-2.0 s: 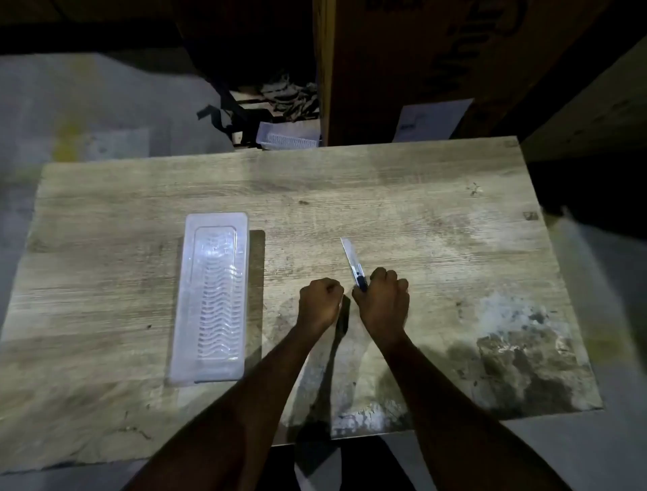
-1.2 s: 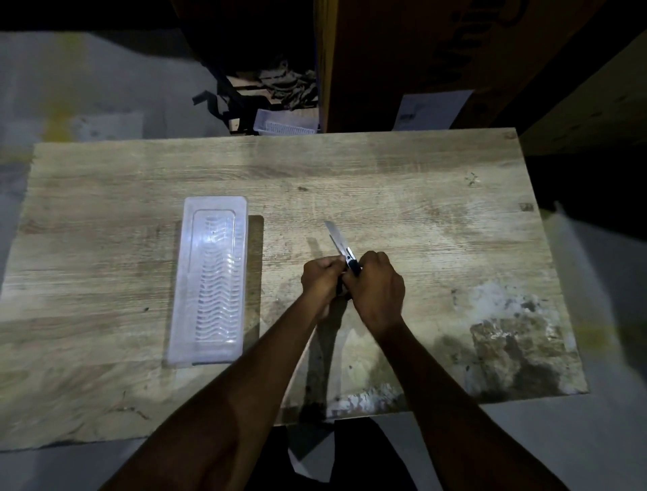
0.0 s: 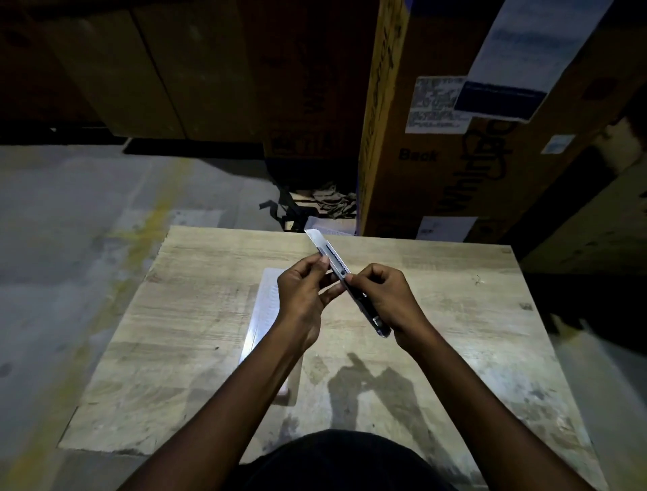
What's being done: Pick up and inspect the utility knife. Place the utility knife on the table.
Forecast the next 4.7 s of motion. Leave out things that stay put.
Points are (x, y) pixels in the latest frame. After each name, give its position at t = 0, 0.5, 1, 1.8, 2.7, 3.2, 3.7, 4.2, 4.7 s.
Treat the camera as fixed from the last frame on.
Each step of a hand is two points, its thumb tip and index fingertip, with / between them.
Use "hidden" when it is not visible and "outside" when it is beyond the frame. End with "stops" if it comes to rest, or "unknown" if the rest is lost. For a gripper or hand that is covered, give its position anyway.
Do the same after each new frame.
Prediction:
silver and black utility knife: (350, 284) (356, 288) (366, 281) (360, 264) (364, 285) (410, 346) (404, 348) stops
left hand: (327, 258)/(336, 254) (328, 250)/(336, 246) (344, 249)/(350, 243) (335, 248)/(341, 237) (348, 264)/(346, 251) (303, 324)/(306, 309) (296, 332)/(295, 314) (295, 336)/(296, 319) (297, 339)/(298, 325)
right hand: (345, 273)/(356, 290) (363, 294)/(350, 311) (373, 294)/(368, 309) (374, 281)/(371, 266) (371, 303)/(366, 298) (407, 350)/(410, 351) (405, 358)/(406, 358) (406, 359)/(413, 364) (409, 357)/(417, 367)

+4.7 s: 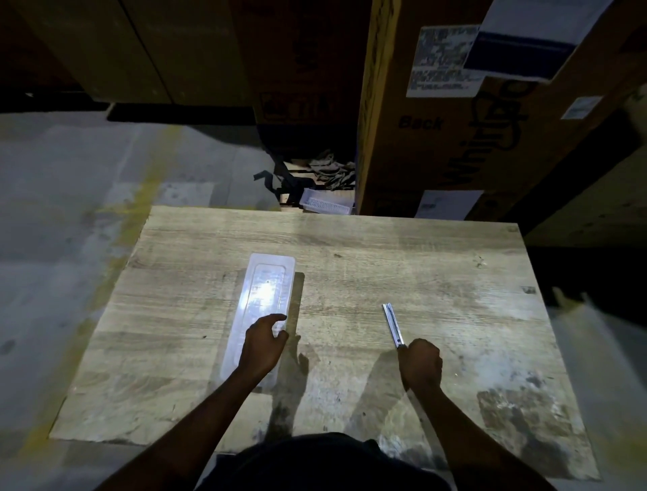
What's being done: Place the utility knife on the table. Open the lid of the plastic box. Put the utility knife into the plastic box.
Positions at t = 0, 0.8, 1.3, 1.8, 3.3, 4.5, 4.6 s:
silver and black utility knife: (396, 336) (384, 339) (384, 339) (384, 339) (394, 331) (276, 320) (276, 325)
clear plastic box with wavy white insert: (261, 317) (261, 317) (268, 320) stops
clear plastic box lid: (261, 314) (263, 313) (269, 317) (289, 311) (324, 329) stops
left hand: (283, 332)/(285, 316) (220, 341)/(232, 351) (223, 343)/(237, 349) (243, 363)/(250, 349) (242, 371)/(246, 349) (259, 366)/(250, 368) (260, 363)/(247, 369)
right hand: (402, 346)/(411, 357) (238, 359)/(238, 351) (231, 386)/(231, 352) (287, 378)/(292, 345) (389, 324)/(401, 323) (265, 306)/(276, 310) (265, 312)/(277, 318)

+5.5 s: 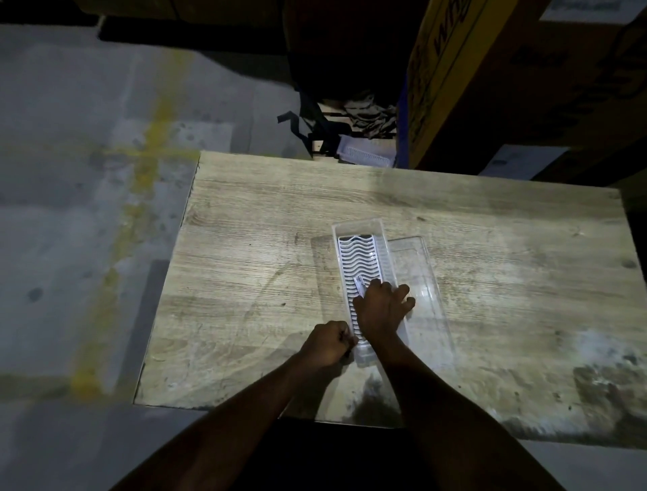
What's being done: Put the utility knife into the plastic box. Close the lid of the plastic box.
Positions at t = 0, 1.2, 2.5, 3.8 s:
clear plastic box lid: (421, 299) (423, 283) (373, 291) (358, 285)
left hand: (352, 339)/(347, 344) (353, 340)/(343, 314) (351, 336)/(346, 313) (340, 347)/(327, 306)
right hand: (364, 302)/(374, 297) (466, 312)/(465, 303) (356, 367)/(351, 344) (385, 334)/(394, 300)

